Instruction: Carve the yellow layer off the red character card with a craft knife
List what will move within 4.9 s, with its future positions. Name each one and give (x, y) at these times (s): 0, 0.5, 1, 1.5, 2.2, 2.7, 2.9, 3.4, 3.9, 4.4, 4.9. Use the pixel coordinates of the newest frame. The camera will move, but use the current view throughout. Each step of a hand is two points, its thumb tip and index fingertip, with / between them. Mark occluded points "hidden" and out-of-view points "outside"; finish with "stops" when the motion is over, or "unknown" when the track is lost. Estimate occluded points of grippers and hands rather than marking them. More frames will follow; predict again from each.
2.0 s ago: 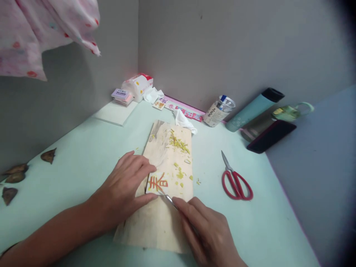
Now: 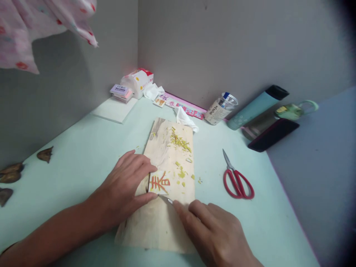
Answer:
card with red Chinese character: (160, 182) (160, 182) (160, 183) (160, 183) (161, 185) (160, 179) (174, 194) (189, 180) (190, 183) (172, 154) (173, 160)
silver craft knife: (170, 201) (170, 197) (171, 199) (168, 200) (198, 191) (199, 184) (209, 187) (207, 184) (209, 190) (203, 187) (177, 197)
left hand: (154, 188)/(157, 174) (154, 188)/(157, 174) (154, 188)/(157, 174) (152, 191)/(157, 174) (148, 188)/(159, 173) (149, 185)/(167, 168) (164, 199)/(184, 179) (176, 175)/(179, 157) (178, 191)/(186, 167) (170, 167)/(168, 142) (167, 168)/(169, 146)
right hand: (189, 218)/(175, 205) (187, 214)/(175, 198) (187, 216)/(176, 200) (183, 217)/(173, 203) (201, 196)/(193, 183) (202, 193)/(198, 188) (199, 195)/(198, 186) (191, 184)/(188, 183) (189, 194)/(186, 180) (195, 191)/(190, 177) (195, 195)/(187, 186)

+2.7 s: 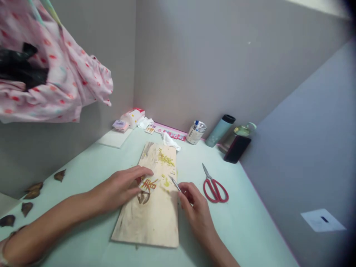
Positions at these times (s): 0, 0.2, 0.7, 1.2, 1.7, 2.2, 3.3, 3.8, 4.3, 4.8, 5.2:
card with red Chinese character: (149, 184) (158, 193) (169, 183) (170, 185) (156, 165) (158, 169) (157, 170) (156, 170) (152, 164) (153, 167) (159, 190)
silver craft knife: (177, 186) (183, 186) (182, 185) (182, 188) (179, 187) (162, 198) (164, 194) (164, 194) (163, 195) (172, 168) (175, 171)
left hand: (141, 189)/(154, 176) (151, 195)/(165, 182) (159, 179)/(163, 167) (161, 191)/(167, 174) (154, 173)/(154, 157) (153, 174)/(155, 160) (152, 172)/(153, 162) (152, 172)/(153, 162) (145, 166)/(144, 155) (145, 170)/(148, 157) (153, 190)/(161, 178)
right hand: (180, 192)/(178, 190) (176, 192)/(177, 188) (170, 186)/(170, 187) (168, 191)/(168, 184) (174, 191)/(170, 182) (175, 195)/(169, 189) (235, 151)/(241, 152) (235, 148)/(242, 147) (171, 206)/(173, 198) (177, 174)/(176, 177) (176, 178)/(173, 184)

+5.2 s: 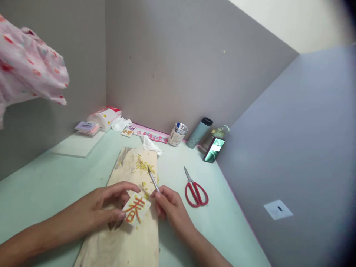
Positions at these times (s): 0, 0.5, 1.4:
silver craft knife: (155, 183) (155, 193) (155, 186)
left hand: (127, 212)/(138, 193) (130, 213)/(140, 194) (128, 199)/(129, 200)
right hand: (155, 191)/(153, 198) (149, 202)/(155, 202) (155, 193)/(153, 200)

